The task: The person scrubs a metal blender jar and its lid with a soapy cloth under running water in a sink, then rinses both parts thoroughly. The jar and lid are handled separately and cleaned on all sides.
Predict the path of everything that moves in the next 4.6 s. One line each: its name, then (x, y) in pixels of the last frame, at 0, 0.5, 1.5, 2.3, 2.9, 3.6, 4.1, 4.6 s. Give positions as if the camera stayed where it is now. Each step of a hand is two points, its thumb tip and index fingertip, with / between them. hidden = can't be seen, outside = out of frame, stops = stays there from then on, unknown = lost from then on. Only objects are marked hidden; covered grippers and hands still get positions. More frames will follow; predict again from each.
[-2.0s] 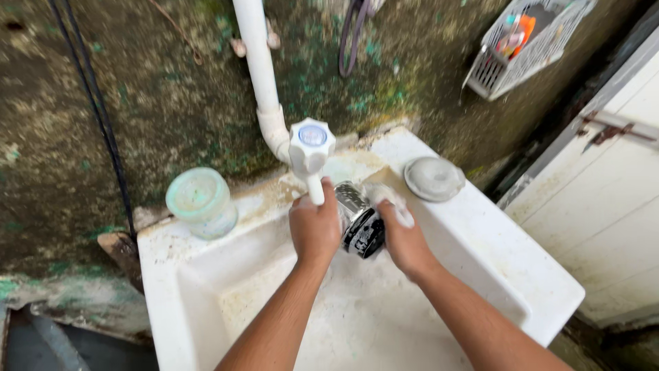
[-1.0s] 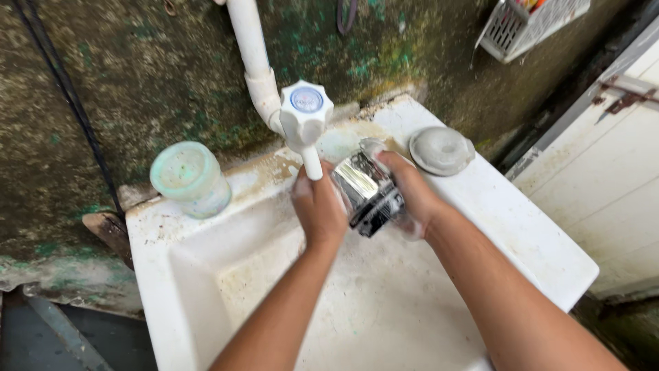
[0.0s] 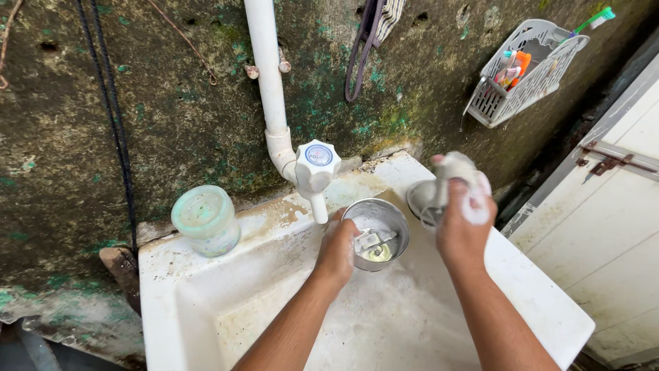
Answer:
steel blender jar with black base: (374, 235) (370, 236) (386, 250) (378, 244) (380, 248) (389, 248) (369, 230) (377, 237)
soapy grey cloth: (451, 179) (382, 235) (391, 246) (388, 247) (394, 236) (391, 261) (440, 226) (410, 226)
left hand: (352, 226)/(363, 219) (357, 226)/(366, 211) (371, 235)/(380, 223) (361, 231)/(371, 219) (361, 228)/(373, 216) (373, 244)/(386, 226) (340, 212)/(352, 208) (345, 222)/(355, 223)
right hand: (458, 182)/(441, 168) (381, 242)/(374, 230) (392, 256)/(395, 256) (390, 252)/(384, 239) (408, 236)/(398, 232) (379, 271)/(378, 265) (469, 219)/(454, 210) (409, 217)/(401, 207)

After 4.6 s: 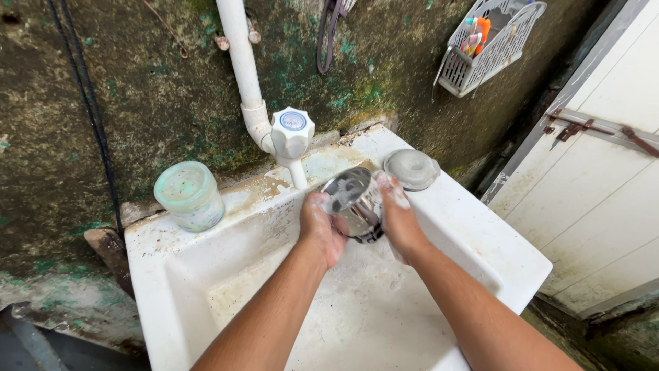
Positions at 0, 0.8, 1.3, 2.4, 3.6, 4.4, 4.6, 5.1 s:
steel blender jar with black base: (355, 204) (350, 204) (368, 190) (354, 184) (324, 163) (333, 167) (340, 175) (356, 186)
soapy grey cloth: (386, 191) (380, 176) (395, 170) (392, 171) (378, 202) (388, 204) (391, 203) (408, 184)
left hand: (324, 192)/(334, 192) (312, 177)/(328, 179) (322, 178)/(348, 166) (357, 183)/(354, 179) (344, 175)/(295, 143) (353, 180)/(313, 152) (367, 189)/(311, 146) (371, 214)/(332, 156)
right hand: (384, 181)/(377, 174) (384, 174)/(370, 160) (392, 165)/(377, 161) (390, 178)/(392, 155) (371, 187)/(358, 178) (395, 173)/(385, 186) (401, 173)/(386, 183) (428, 170)/(414, 164)

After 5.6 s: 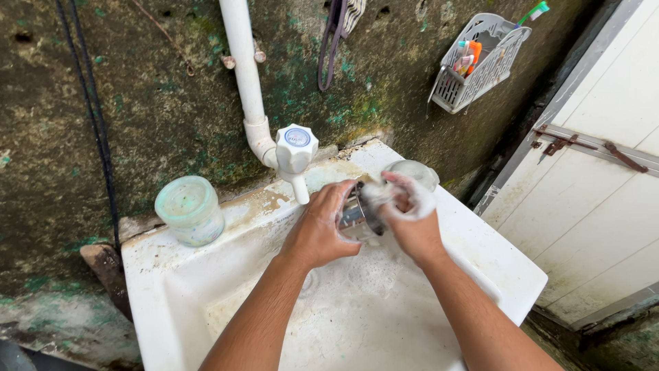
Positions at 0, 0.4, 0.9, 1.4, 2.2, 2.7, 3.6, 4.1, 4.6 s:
steel blender jar with black base: (358, 210) (360, 220) (362, 224) (361, 221) (368, 225) (347, 194) (326, 188) (327, 189) (334, 190)
soapy grey cloth: (383, 198) (380, 215) (382, 217) (381, 213) (382, 209) (378, 184) (346, 201) (350, 210) (368, 201)
left hand: (360, 248)/(351, 179) (348, 256)/(363, 188) (348, 251)/(371, 193) (355, 251)/(367, 186) (365, 253)/(371, 186) (358, 195)/(324, 171) (328, 173)/(321, 176) (328, 177)/(312, 183) (333, 178)/(315, 182)
right hand: (380, 206)/(385, 178) (369, 237)/(361, 225) (375, 241)/(368, 235) (371, 221)/(359, 208) (391, 196)/(385, 198) (388, 193)/(386, 171) (362, 218)/(349, 208) (366, 215)/(356, 214) (377, 211)/(367, 201)

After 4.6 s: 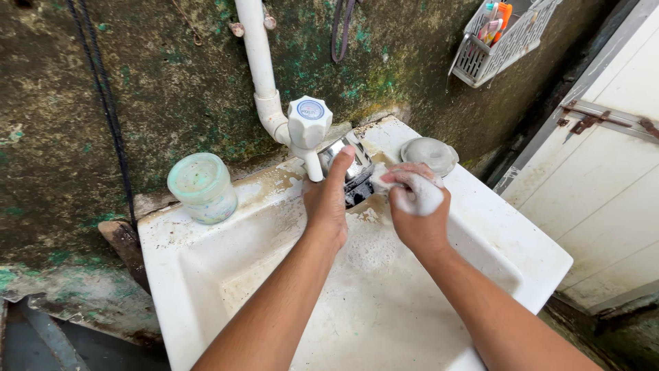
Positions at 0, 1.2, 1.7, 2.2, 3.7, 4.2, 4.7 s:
steel blender jar with black base: (349, 168) (357, 169) (350, 164) (355, 165) (353, 167) (350, 163) (369, 171)
soapy grey cloth: (385, 178) (400, 180) (386, 194) (390, 182) (391, 181) (386, 187) (418, 188)
left hand: (349, 155)/(330, 160) (353, 159)/(357, 160) (349, 152)/(334, 155) (339, 150)/(351, 155) (368, 164)/(353, 158) (371, 161)/(341, 165) (339, 158)/(368, 150)
right hand: (395, 189)/(384, 179) (400, 184)/(396, 171) (383, 200)/(375, 189) (397, 190)/(391, 181) (387, 181)/(387, 169) (383, 184)/(384, 171) (403, 173)/(397, 169)

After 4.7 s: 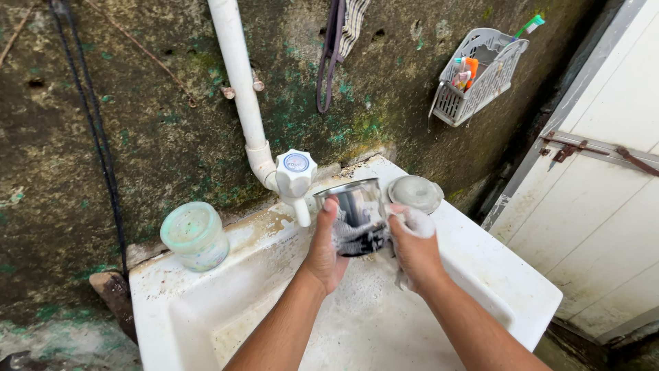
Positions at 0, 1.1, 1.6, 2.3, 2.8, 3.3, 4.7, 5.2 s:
steel blender jar with black base: (354, 216) (345, 216) (351, 226) (344, 219) (338, 214) (341, 213) (342, 214) (334, 207)
soapy grey cloth: (404, 229) (380, 226) (382, 223) (377, 221) (369, 219) (376, 219) (365, 232) (434, 190)
left hand: (324, 207)/(353, 195) (318, 200)/(339, 208) (324, 204)/(342, 214) (326, 200)/(343, 207) (339, 203)/(333, 209) (333, 200)/(343, 204) (329, 198)/(333, 201) (312, 191)/(322, 194)
right hand: (389, 215)/(383, 211) (376, 216)/(375, 208) (383, 215)/(379, 205) (376, 225)/(381, 211) (377, 229)/(373, 210) (383, 227)/(377, 204) (373, 241)/(364, 222) (442, 192)/(436, 178)

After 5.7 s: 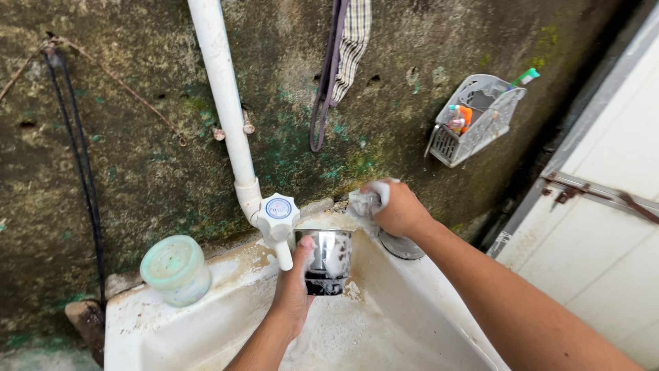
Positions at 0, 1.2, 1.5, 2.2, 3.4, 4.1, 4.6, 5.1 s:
steel blender jar with black base: (325, 261) (300, 302) (292, 307) (299, 312) (304, 323) (305, 329) (306, 323) (300, 320)
soapy grey cloth: (364, 203) (360, 218) stops
left hand: (306, 243)/(314, 246) (278, 299)/(292, 274) (279, 313)/(289, 309) (276, 315)/(281, 313) (289, 321)/(277, 302) (280, 332)/(276, 324) (282, 319)/(277, 310) (292, 307)/(301, 300)
right hand: (370, 207)/(361, 190) (300, 345)/(328, 326) (304, 347)/(318, 325) (316, 318)/(312, 329) (322, 329)/(314, 338) (320, 315)/(314, 308) (321, 311)/(321, 308) (312, 302)/(301, 293)

